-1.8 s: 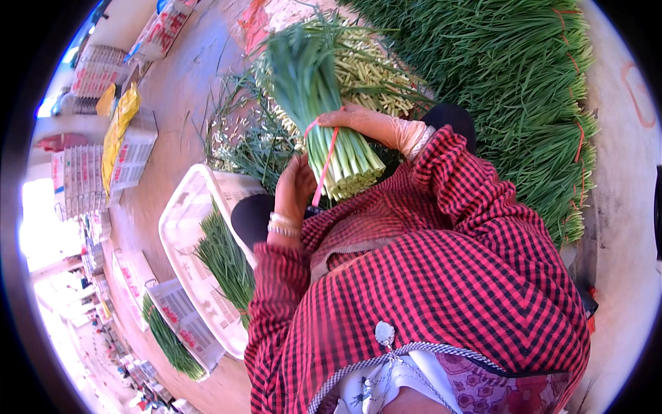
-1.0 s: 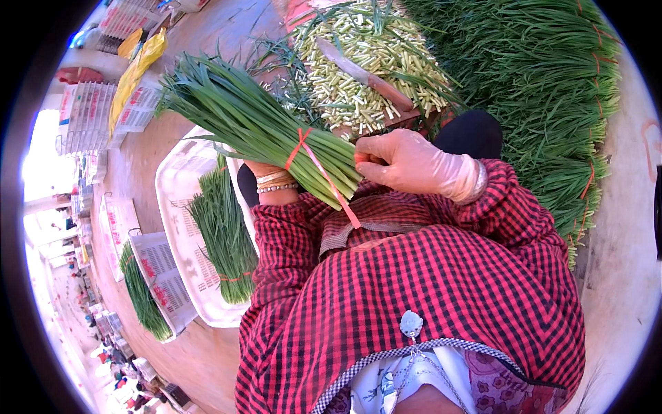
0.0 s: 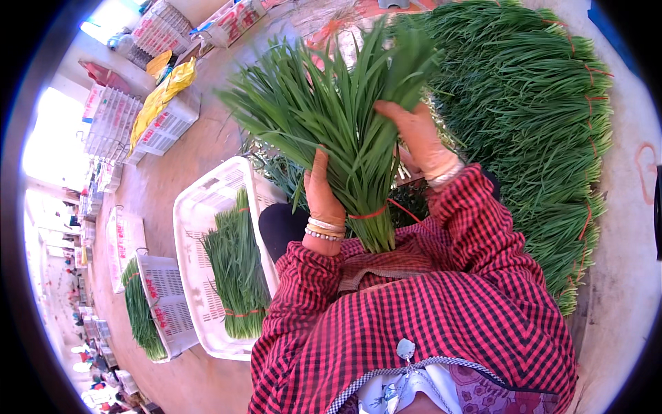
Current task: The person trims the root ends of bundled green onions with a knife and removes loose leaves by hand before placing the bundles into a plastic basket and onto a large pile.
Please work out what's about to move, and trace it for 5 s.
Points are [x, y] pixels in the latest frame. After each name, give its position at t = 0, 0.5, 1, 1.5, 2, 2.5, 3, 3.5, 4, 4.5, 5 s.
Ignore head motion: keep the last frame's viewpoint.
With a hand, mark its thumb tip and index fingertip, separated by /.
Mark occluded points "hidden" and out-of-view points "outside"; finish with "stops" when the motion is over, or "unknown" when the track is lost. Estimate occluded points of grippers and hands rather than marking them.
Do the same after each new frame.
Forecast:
green onion bundle with red tie: [346, 145] [343, 116] [353, 139] [362, 145] [364, 139] [362, 145] [363, 148] [363, 148] [367, 150] [369, 149] [352, 139]
left hand: [323, 146]/[329, 137] [345, 123]/[347, 112] [343, 130]/[355, 126] [328, 134]/[342, 129] unknown
right hand: [380, 105]/[381, 96] [369, 188]/[381, 143] [368, 181]/[366, 152] [404, 126]/[403, 113] [404, 124]/[400, 106] [441, 100]/[435, 84] [491, 66]/[494, 54] [451, 79]/[447, 68] [441, 94]/[443, 80] [470, 97]/[471, 87] [502, 115]/[509, 94]

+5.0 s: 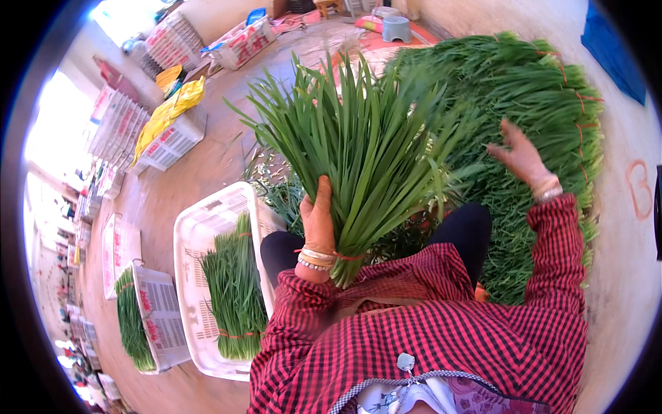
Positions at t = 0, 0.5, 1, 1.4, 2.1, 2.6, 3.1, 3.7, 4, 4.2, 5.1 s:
green onion bundle with red tie: [354, 174] [370, 172] [385, 183] [390, 189] [390, 191] [377, 193] [377, 195] [387, 202] [385, 201] [384, 203] [400, 215]
left hand: [324, 178]/[334, 172] [348, 190]/[348, 180] [358, 204]/[361, 196] [364, 208]/[366, 199] [360, 205]/[364, 197] [357, 203]/[361, 194] [355, 202]/[360, 194] [365, 205]/[369, 198] [377, 212]/[374, 203] [375, 211]/[373, 203] [377, 218]/[383, 212]
right hand: [494, 150]/[501, 130] [432, 133]/[432, 119] [447, 122]/[444, 113] [418, 122]/[416, 106] [429, 128]/[434, 118] [401, 169]/[403, 153] [400, 172]/[400, 165] [420, 209]/[420, 201] [399, 199]/[401, 203] [399, 189]/[402, 194] [396, 140]/[398, 122]

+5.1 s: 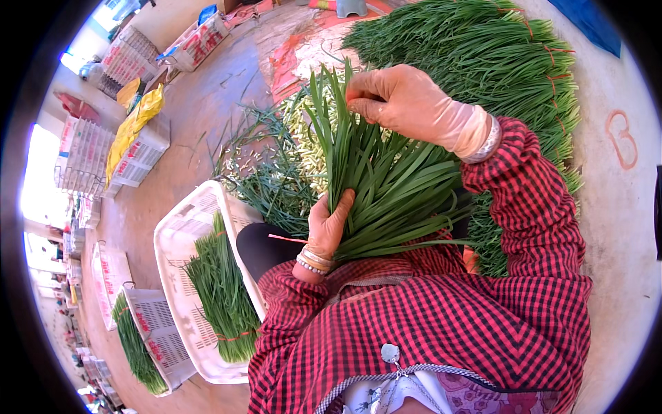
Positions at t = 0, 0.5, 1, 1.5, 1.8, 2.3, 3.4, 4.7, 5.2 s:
green onion bundle with red tie: [372, 186] [374, 184] [293, 129] [341, 138] [308, 151] [316, 167] [328, 160] [362, 150] [318, 181]
left hand: [348, 193]/[354, 187] [350, 190]/[355, 184] [281, 135]/[288, 126] [321, 162]/[326, 176] [298, 143]/[307, 136] [269, 156]/[293, 147] [306, 161]/[309, 149] [312, 164]/[338, 156] [324, 155]/[295, 125]
right hand: [352, 108]/[352, 89] [356, 102]/[357, 102] [410, 167]/[400, 130] [359, 178]/[359, 163] [333, 182]/[324, 156] [363, 119]/[366, 103] [300, 110]/[302, 99] [359, 134]/[355, 122] [324, 189]/[329, 159]

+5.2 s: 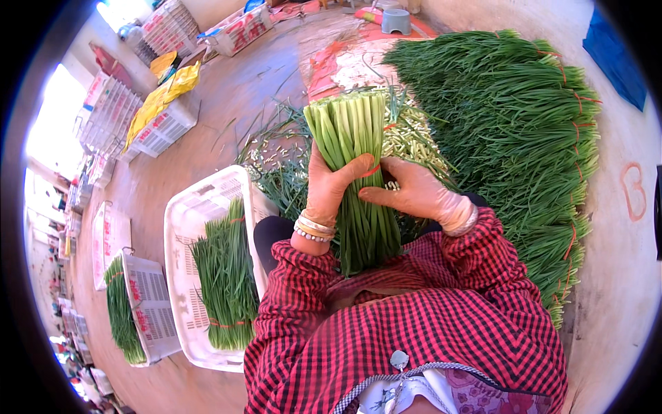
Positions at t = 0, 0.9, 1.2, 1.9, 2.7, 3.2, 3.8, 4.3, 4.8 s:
green onion bundle with red tie: [357, 184] [363, 181] [349, 191] [340, 203] [348, 198] [322, 197] [296, 182] [274, 197] [299, 187]
left hand: [370, 160]/[344, 127] [381, 184]/[357, 158] [328, 183]/[346, 161] [331, 198]/[333, 172] [342, 200]/[344, 172] [295, 188]/[311, 163] [323, 192]/[307, 175] [286, 196]/[282, 182] [317, 211]/[319, 187]
right hand: [363, 192]/[368, 166] [358, 207]/[373, 146] [369, 203]/[377, 146] [307, 135]/[293, 116] [315, 101]/[325, 92] [407, 54]/[412, 12] [330, 206]/[324, 159] [305, 204]/[282, 171] [282, 190]/[278, 152]

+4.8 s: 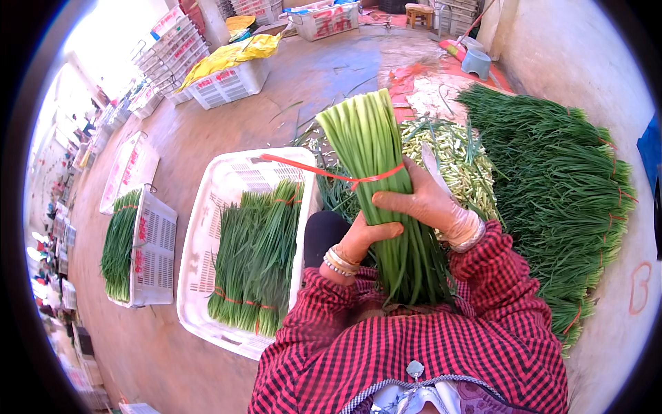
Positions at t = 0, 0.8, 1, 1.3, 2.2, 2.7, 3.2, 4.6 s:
green onion bundle with red tie: [388, 197] [343, 176] [217, 174] [216, 218] [260, 227] hidden hidden hidden
green onion bundle with red tie: hidden hidden hidden hidden hidden hidden [514, 380] [496, 384]
left hand: [396, 225]/[399, 202] [356, 157]/[338, 131] [218, 152]/[205, 137] [224, 212]/[206, 194] [267, 212]/[248, 208] [306, 239]/[289, 225] [343, 206]/[337, 188] [359, 205]/[359, 190]
right hand: [379, 195]/[381, 156] [345, 189]/[339, 127] [335, 183]/[320, 146] [399, 214]/[396, 207] [389, 240]/[388, 230] [462, 217]/[461, 209] [497, 370]/[494, 372] [501, 377]/[494, 388]

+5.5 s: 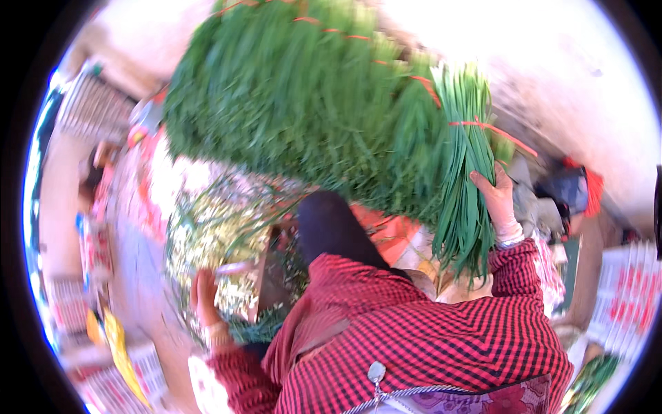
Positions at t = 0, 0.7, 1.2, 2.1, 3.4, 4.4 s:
green onion bundle with red tie: [465, 171] [163, 393] [223, 340] [229, 344] [199, 333] [208, 365]
knife with wooden handle: [235, 269] [216, 271] [217, 236] [226, 274] hidden [205, 318]
left hand: [199, 279]/[200, 269] [164, 396]/[139, 376] [239, 294]/[203, 292] [243, 288]/[223, 291] [248, 341]/[199, 330] [199, 373]/[195, 347]
right hand: [473, 175]/[477, 162] [247, 276]/[237, 264] [252, 257]/[251, 243] [253, 276]/[255, 263] [198, 299]/[207, 308] [249, 363]/[245, 352]

